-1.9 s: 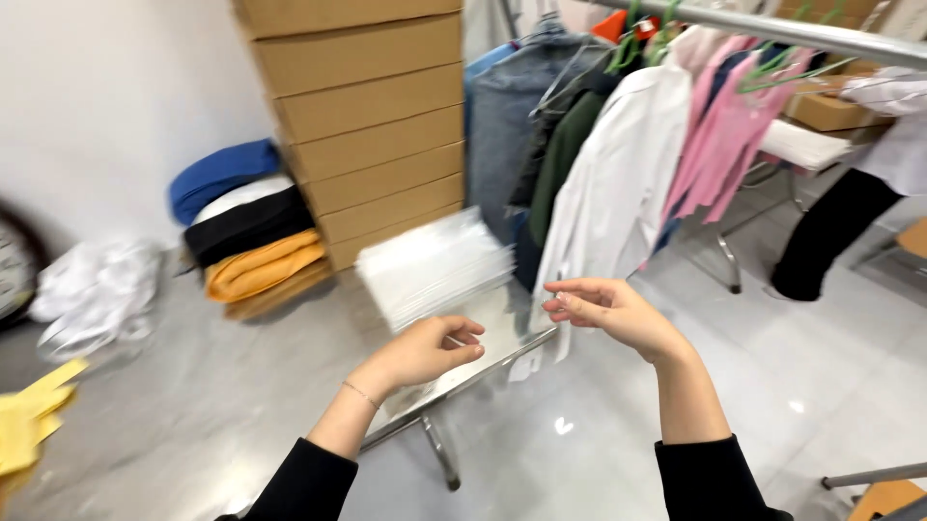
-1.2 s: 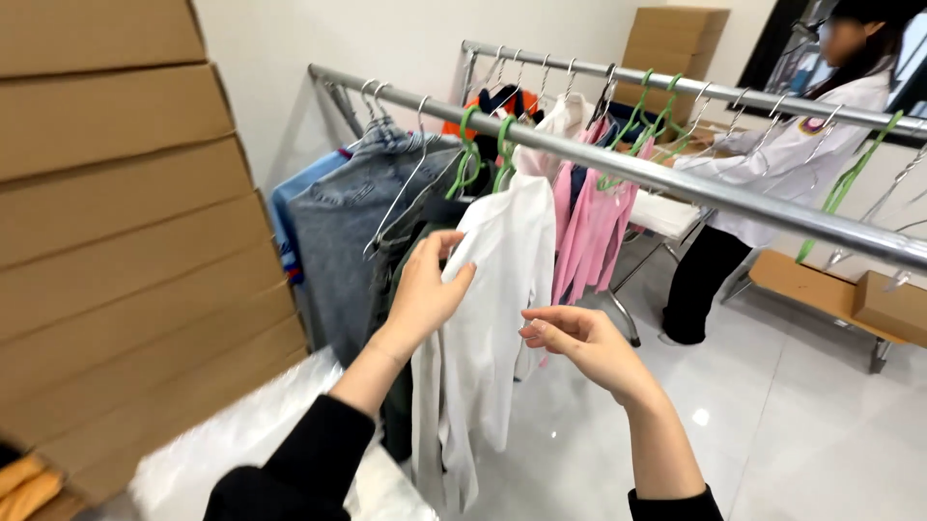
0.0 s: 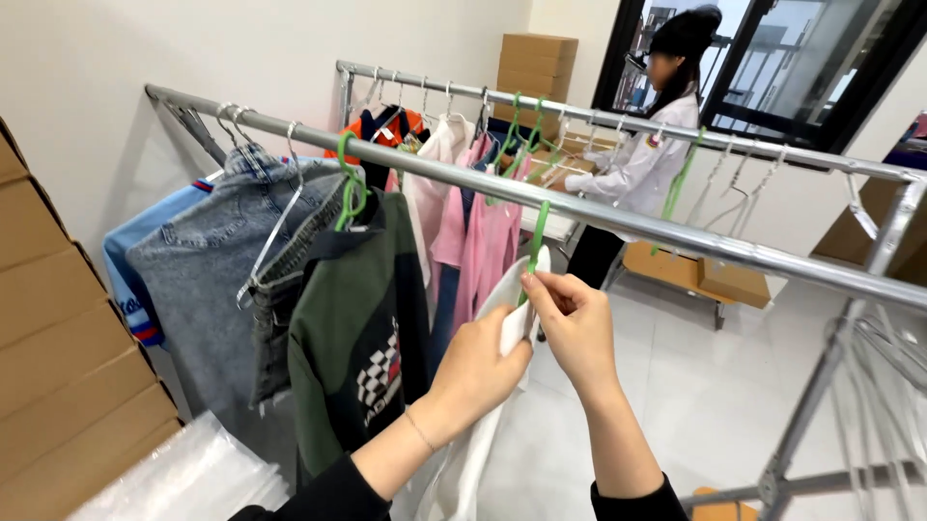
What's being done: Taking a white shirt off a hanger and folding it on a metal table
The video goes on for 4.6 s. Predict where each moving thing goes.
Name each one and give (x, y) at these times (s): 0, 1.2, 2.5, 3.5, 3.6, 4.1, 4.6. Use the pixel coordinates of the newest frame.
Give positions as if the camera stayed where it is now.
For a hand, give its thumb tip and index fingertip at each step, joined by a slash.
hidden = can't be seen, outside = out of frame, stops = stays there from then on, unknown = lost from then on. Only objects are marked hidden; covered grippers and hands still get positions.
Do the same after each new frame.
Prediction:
white button-up shirt: (478, 405) outside outside hidden hidden hidden hidden
green plastic hanger: (530, 268) (740, 433) (916, 490) hidden hidden hidden hidden
left hand: (525, 342)/(524, 325) (559, 416)/(562, 437) outside outside outside unknown
right hand: (525, 281)/(525, 275) (808, 337)/(777, 363) outside unknown

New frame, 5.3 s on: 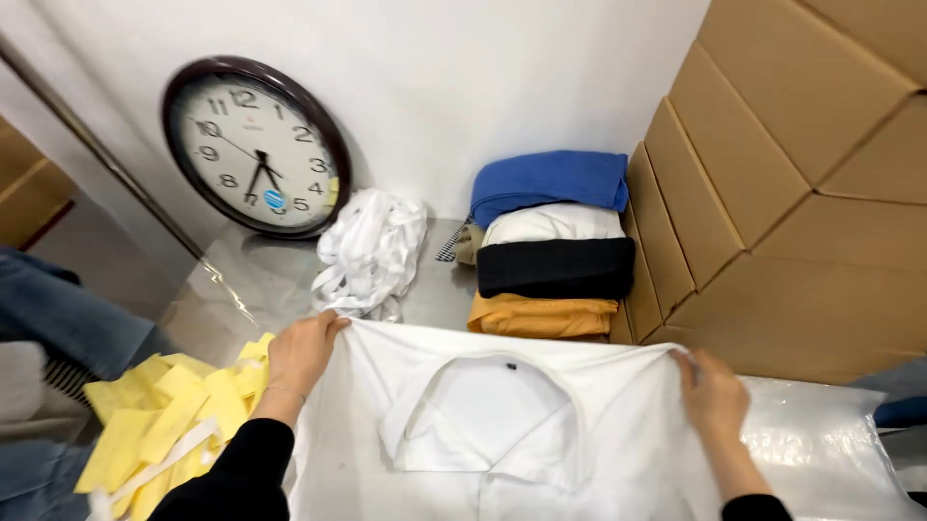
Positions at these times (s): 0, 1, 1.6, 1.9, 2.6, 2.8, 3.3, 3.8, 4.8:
white button-up shirt: (500, 456) (499, 452) (487, 473) (481, 500) (500, 513) (498, 512) outside outside outside
left hand: (345, 318)/(333, 331) (454, 347)/(454, 359) (500, 507)/(499, 456) outside outside outside outside outside/(383, 509) outside/(416, 477)
right hand: (677, 354)/(686, 357) (565, 370)/(564, 378) (561, 460)/(554, 447) outside outside outside outside outside outside

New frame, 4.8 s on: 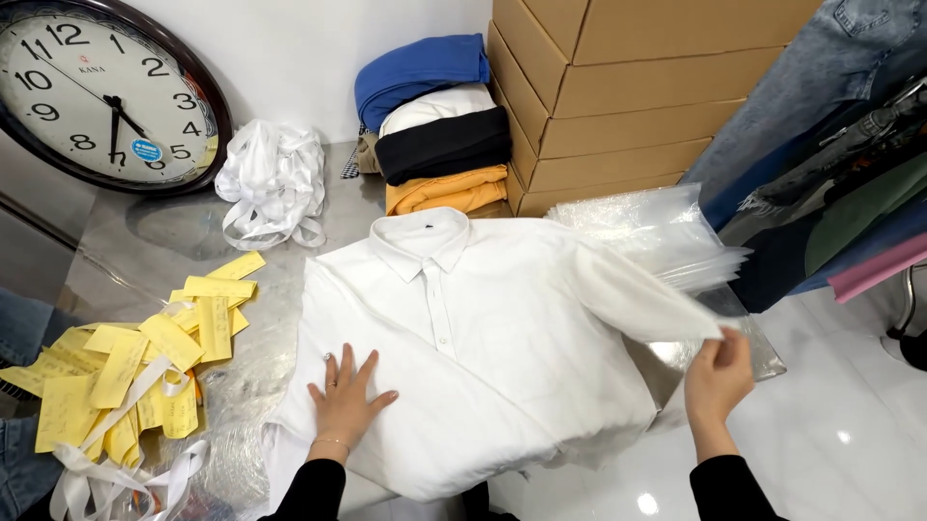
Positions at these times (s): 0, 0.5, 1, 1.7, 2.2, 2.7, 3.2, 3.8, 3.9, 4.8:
white button-up shirt: (463, 355) (458, 357) (456, 358) (450, 364) (460, 367) (442, 323) (451, 364) (450, 381) (443, 369) (437, 366)
left hand: (396, 392)/(374, 353) (395, 318)/(406, 323) (386, 318)/(377, 316) (358, 506)/(341, 487) (348, 440)/(341, 438) (328, 298)/(326, 299) (288, 403)/(313, 402) (316, 376)/(324, 368) (292, 345)/(311, 342) (315, 336)/(305, 333)
right hand: (717, 341)/(717, 331) (569, 418)/(551, 407) (600, 363)/(596, 366) (616, 333)/(617, 336) (625, 324)/(636, 321) (543, 258)/(539, 250) (607, 320)/(590, 336) (557, 306)/(543, 293) (553, 267)/(536, 269) (540, 298)/(536, 280)

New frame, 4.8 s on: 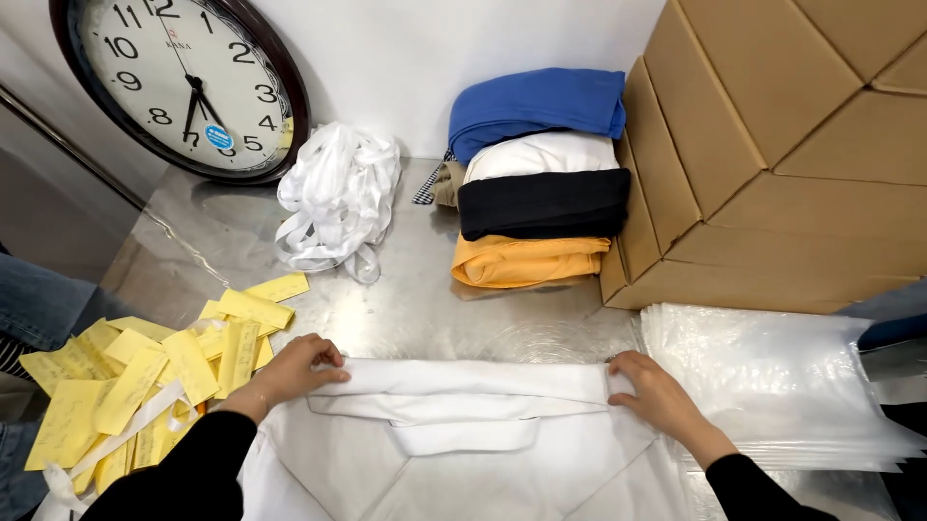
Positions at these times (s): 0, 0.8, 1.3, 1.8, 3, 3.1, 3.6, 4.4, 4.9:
white button-up shirt: (471, 449) (480, 457) (478, 465) (475, 477) (474, 474) (475, 471) (475, 471) (475, 503) (463, 507)
left hand: (348, 378)/(338, 370) (330, 406)/(345, 398) (345, 402)/(350, 364) (304, 441)/(345, 410) (327, 463)/(340, 430) (341, 431)/(340, 418) (343, 428)/(348, 403) (338, 471)/(346, 407) (312, 481)/(332, 464)
right hand: (612, 402)/(613, 379) (631, 398)/(622, 397) (619, 401)/(604, 355) (633, 430)/(620, 416) (626, 476)/(617, 446) (625, 450)/(627, 446) (623, 415)/(610, 403) (620, 475)/(604, 417) (633, 470)/(624, 473)

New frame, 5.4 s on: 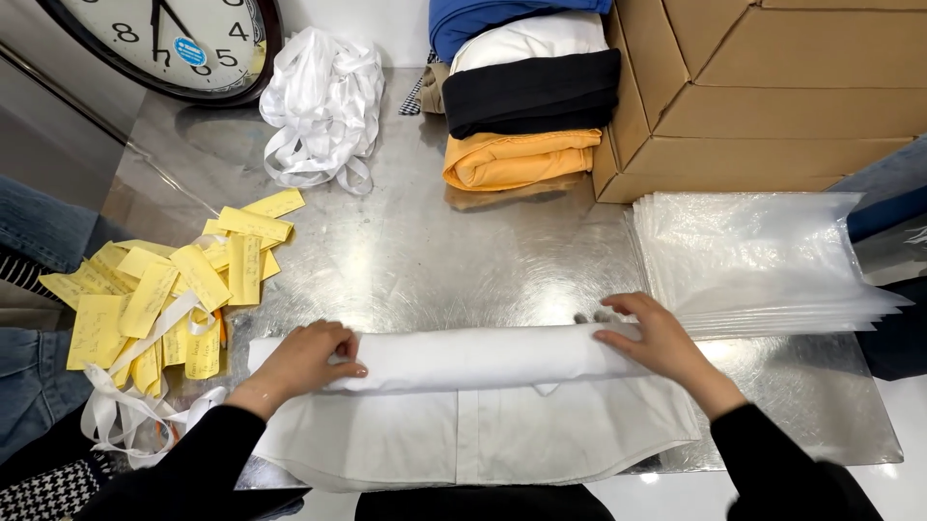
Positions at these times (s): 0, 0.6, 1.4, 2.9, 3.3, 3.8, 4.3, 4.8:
white button-up shirt: (471, 388) (474, 376) (466, 392) (500, 373) (578, 363) (563, 344) (535, 337) (537, 129)
left hand: (365, 373)/(349, 363) (366, 376)/(370, 344) (422, 407)/(416, 359) (482, 343)/(469, 335) (629, 323)/(623, 339) (606, 384)/(617, 354) (482, 375)/(441, 308) (441, 164)/(393, 159)
right hand: (598, 338)/(604, 305) (614, 344)/(603, 320) (584, 391)/(578, 345) (501, 370)/(480, 359) (525, 381)/(524, 378) (622, 320)/(619, 294) (574, 321)/(622, 304) (587, 159)/(641, 120)

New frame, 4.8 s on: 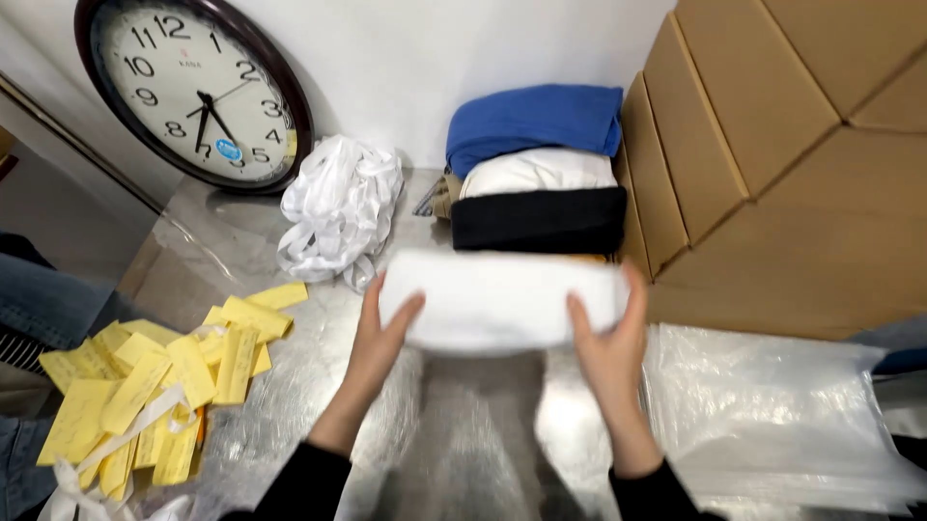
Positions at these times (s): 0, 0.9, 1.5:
white button-up shirt: (503, 301) (529, 144) (499, 228)
left hand: (423, 290)/(383, 270) (475, 190)/(424, 167) (358, 446)/(369, 402)
right hand: (571, 297)/(628, 264) (582, 208)/(610, 172) (644, 472)/(631, 448)

